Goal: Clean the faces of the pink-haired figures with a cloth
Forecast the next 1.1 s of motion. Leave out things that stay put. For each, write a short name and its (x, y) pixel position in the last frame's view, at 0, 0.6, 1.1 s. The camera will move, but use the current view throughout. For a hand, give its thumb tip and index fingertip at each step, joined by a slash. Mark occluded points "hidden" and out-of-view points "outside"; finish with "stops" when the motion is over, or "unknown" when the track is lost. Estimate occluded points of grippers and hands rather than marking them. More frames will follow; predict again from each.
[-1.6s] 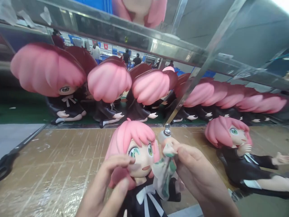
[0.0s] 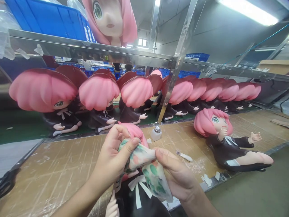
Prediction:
white cloth with green leaf pattern: (145, 164) (144, 165) (156, 156)
left hand: (140, 136)/(129, 140) (139, 134)/(129, 140) (143, 147)/(143, 148)
right hand: (154, 149)/(141, 156) (158, 150)/(140, 151) (173, 143)/(159, 141)

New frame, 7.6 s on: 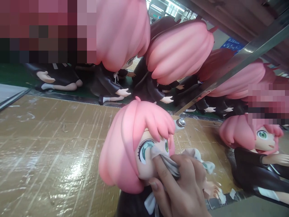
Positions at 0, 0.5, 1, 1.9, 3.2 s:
white cloth with green leaf pattern: (176, 160) (176, 155) outside hidden hidden
right hand: (151, 175)/(152, 153) (143, 176)/(147, 148) unknown

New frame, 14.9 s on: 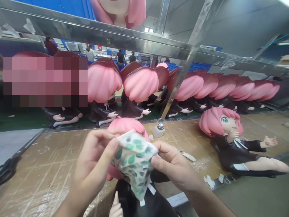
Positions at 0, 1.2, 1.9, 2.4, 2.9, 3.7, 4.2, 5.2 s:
white cloth with green leaf pattern: (134, 162) (154, 177) (145, 159) (141, 164) (162, 175) (164, 190) (164, 181) (160, 180)
left hand: (117, 138)/(114, 137) (156, 159)/(154, 149) (140, 130)/(135, 130) (127, 123)/(125, 119) unknown
right hand: (151, 162)/(147, 160) (165, 169)/(159, 161) (158, 176)/(151, 164) (159, 197)/(146, 175) (178, 193)/(175, 190) (181, 169)/(176, 172) (175, 165)/(165, 172) (174, 162)/(165, 167)

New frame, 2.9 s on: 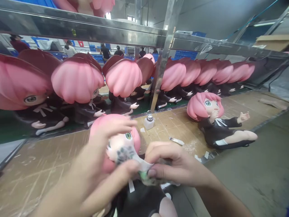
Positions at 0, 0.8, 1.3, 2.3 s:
white cloth with green leaf pattern: (135, 163) (138, 176) (139, 168) (136, 168)
right hand: (148, 176)/(145, 174) (154, 155)/(151, 158) (149, 151)/(144, 160) (150, 150)/(144, 156)

